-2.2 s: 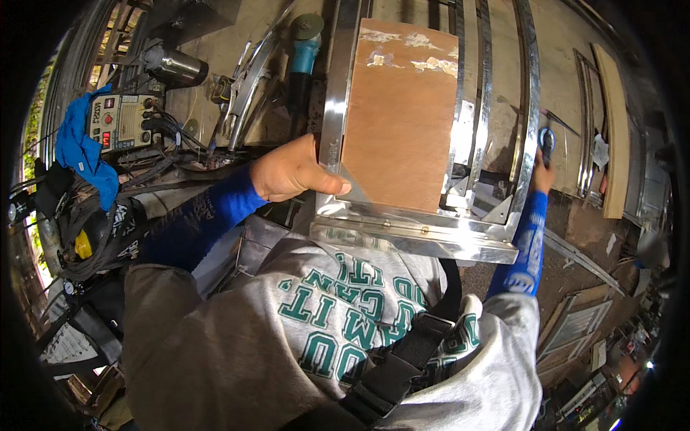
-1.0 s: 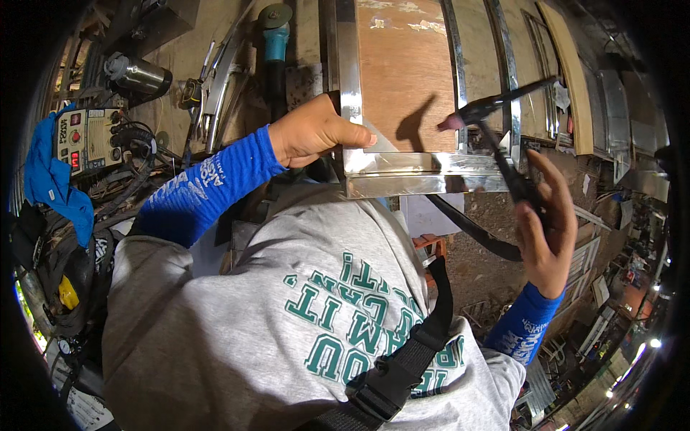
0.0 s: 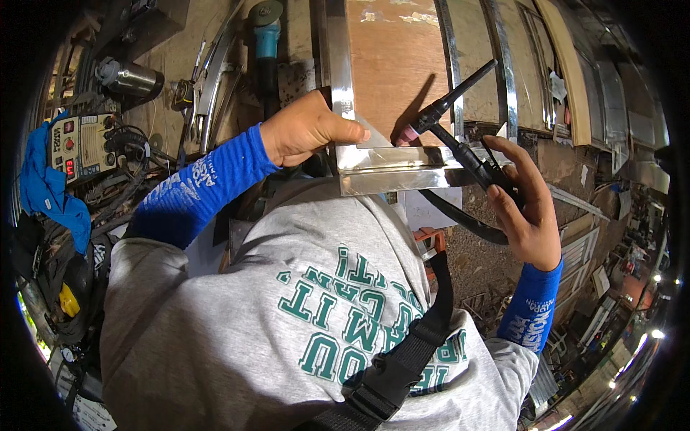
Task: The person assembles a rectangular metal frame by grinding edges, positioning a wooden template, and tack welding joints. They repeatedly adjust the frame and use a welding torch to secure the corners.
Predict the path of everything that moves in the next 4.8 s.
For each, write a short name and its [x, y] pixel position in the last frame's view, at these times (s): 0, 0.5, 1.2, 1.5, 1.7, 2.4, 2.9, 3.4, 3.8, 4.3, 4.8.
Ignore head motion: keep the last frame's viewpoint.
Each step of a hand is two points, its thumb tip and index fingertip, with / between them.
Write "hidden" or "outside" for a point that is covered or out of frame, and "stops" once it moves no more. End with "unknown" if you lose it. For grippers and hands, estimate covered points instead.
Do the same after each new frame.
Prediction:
plywood template board: [397, 69] [398, 63] [399, 70] [395, 67] [396, 65] [400, 56] [388, 64] [386, 66] [383, 68] [334, 86] [331, 81]
black TIG welding torch: [455, 145] [458, 142] [459, 135] [457, 127] [470, 138] [552, 120] [584, 129] [497, 60] [476, 44] [402, 56] [426, 37]
left hand: [363, 138]/[376, 113] [365, 127]/[378, 105] [366, 115]/[372, 104] [362, 106]/[368, 99] [351, 103]/[364, 99] [371, 111]/[382, 89] [353, 140]/[365, 108] [354, 147]/[362, 110] [348, 145]/[349, 104] [285, 174]/[294, 122] [283, 171]/[292, 117]
right hand: [493, 189]/[494, 141] [488, 178]/[491, 133] [490, 166]/[493, 120] [489, 158]/[488, 114] [486, 155]/[487, 113] [553, 159]/[561, 140] [579, 159]/[577, 153] [499, 73]/[486, 75] [467, 58]/[457, 62] [403, 74]/[398, 62] [438, 64]/[444, 46]

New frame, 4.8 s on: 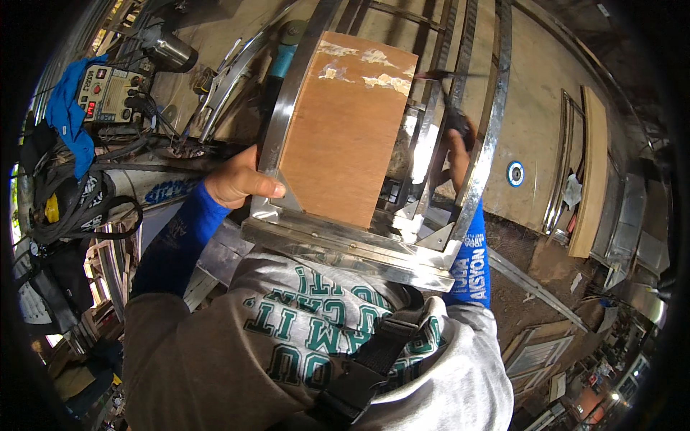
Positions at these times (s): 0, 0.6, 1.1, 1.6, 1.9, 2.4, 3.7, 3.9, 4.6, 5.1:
black TIG welding torch: [453, 108] [453, 27] [456, 74] stops
left hand: [278, 194]/[303, 145] [274, 180]/[301, 144] [293, 193]/[317, 156] [285, 204]/[295, 193] [282, 200]/[289, 192] [267, 207]/[281, 186] [284, 147]/[282, 166] [278, 150]/[275, 166] [326, 97]/[334, 91] [341, 86]/[350, 84]
right hand: [455, 135]/[467, 120] [467, 36]/[472, 13] [388, 140]/[399, 122] [366, 157]/[371, 133] [363, 157]/[369, 132] [363, 156]/[367, 130] [368, 155]/[371, 129] [369, 157]/[372, 131] [363, 151]/[367, 125] [373, 149]/[379, 131]

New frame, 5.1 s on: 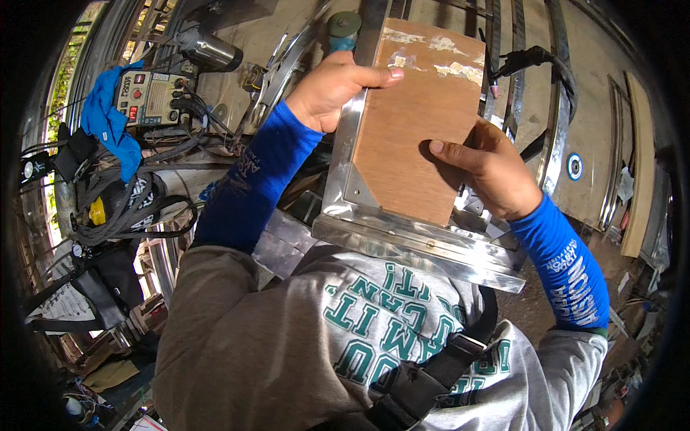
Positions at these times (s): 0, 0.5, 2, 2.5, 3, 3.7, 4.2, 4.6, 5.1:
plywood template board: [418, 119] [423, 106] [431, 48] [436, 53] [490, 51] [500, 44] [460, 60] [419, 61] [412, 66]
black TIG welding torch: [521, 60] [510, 63] [454, 111] [449, 113] [472, 117] [474, 107] [489, 115] [495, 120] [471, 124]
left hand: [401, 74]/[409, 72] [405, 70]/[412, 68] [409, 21]/[415, 22] [409, 18]/[423, 18] [460, 28]/[457, 27] [469, 28]/[458, 21] [430, 24]/[432, 22] [406, 25]/[414, 26] [400, 30]/[405, 32]
right hand: [441, 140]/[444, 121] [515, 56]/[524, 48] [470, 127]/[475, 87] [467, 130]/[473, 86] [497, 142]/[503, 98] [498, 137]/[510, 94] [501, 152]/[522, 111] [497, 157]/[520, 118] [485, 166]/[499, 116]

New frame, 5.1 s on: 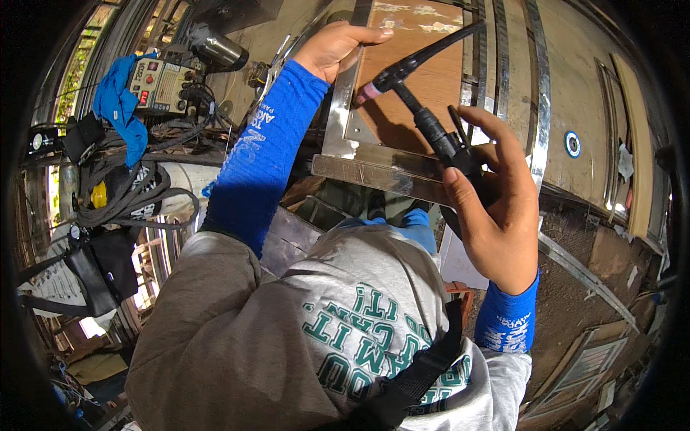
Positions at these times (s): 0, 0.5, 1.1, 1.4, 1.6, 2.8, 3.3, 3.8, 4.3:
stainless steel tube frame: [442, 86] [442, 86] [453, 95] [459, 99] [455, 105] [443, 60] [438, 40] [450, 45] [450, 45]
plywood template board: [410, 75] [417, 65] [409, 54] [403, 57] [409, 59] [642, 183] [538, 131] [541, 119] [541, 119]
black TIG welding torch: [426, 119] [594, 153] [487, 171] [457, 171] [592, 116] hidden [569, 146] [586, 210] [608, 216]
left hand: [386, 34]/[395, 37] [387, 41]/[391, 38] [385, 49]/[390, 45] [386, 52]/[385, 46] [388, 49]/[386, 44] [359, 14]/[378, 31] [319, 13]/[298, 14] [373, 135]/[342, 85] [476, 166]/[477, 133]
right hand: [456, 173]/[473, 115] [584, 205]/[597, 178] [509, 239]/[540, 194] [489, 228]/[522, 176] [567, 171]/[585, 145] [663, 214]/[659, 217] [555, 139]/[558, 146] [577, 198]/[587, 209] [594, 197]/[593, 207]

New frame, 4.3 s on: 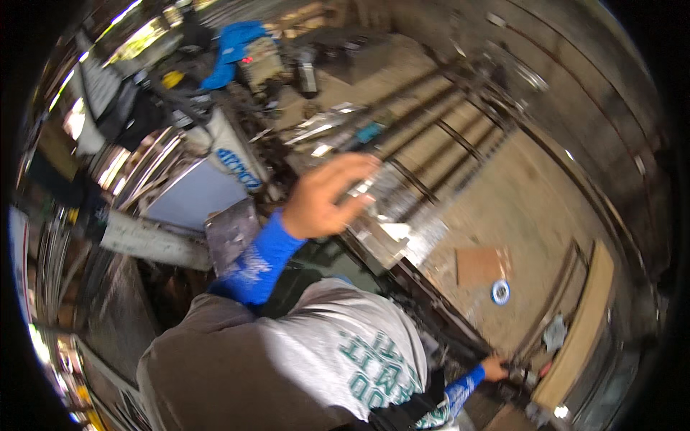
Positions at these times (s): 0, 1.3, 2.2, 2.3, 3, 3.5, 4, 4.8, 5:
black TIG welding torch: [515, 370] [362, 173] [366, 112] [358, 121] [345, 142] stops
thin metal filler rod: hidden [250, 200] [367, 362] [371, 354] [421, 354] [442, 329] [450, 320] [458, 330] [458, 329]
left hand: [358, 193]/[363, 172] [321, 211]/[335, 211] [361, 227]/[356, 208] [364, 223]/[354, 204] [369, 208]/[346, 189] [376, 200]/[351, 188] [381, 194]/[359, 193] [380, 190]/[361, 193] [381, 189]/[363, 192]
right hand: [506, 349]/[502, 359] [348, 212]/[369, 197] [382, 123]/[373, 114] [369, 132]/[360, 125] [359, 149]/[349, 129] stops

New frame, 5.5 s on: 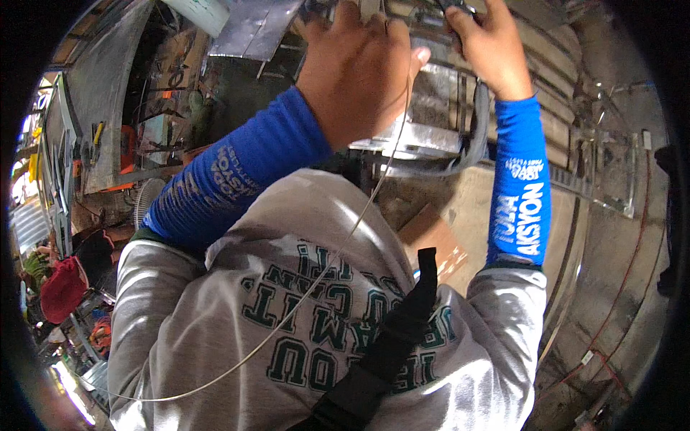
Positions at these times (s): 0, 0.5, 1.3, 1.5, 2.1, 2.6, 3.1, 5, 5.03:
black TIG welding torch: [453, 6] [453, 0] outside outside outside outside outside [496, 231] [496, 231]
thin metal filler rod: [313, 289] [313, 277] [299, 274] [302, 261] [305, 267] [300, 280] hidden outside outside
left hand: [418, 55]/[400, 35] [421, 54]/[396, 47] [415, 61]/[397, 33] [408, 60]/[399, 29] [416, 60]/[395, 34] [415, 54]/[395, 36] outside outside outside
right hand: [460, 14]/outside [459, 13]/outside [458, 14]/outside [456, 12]/outside [456, 16]/outside [454, 12]/outside [483, 5]/outside [396, 235]/[390, 247] [393, 233]/[390, 247]

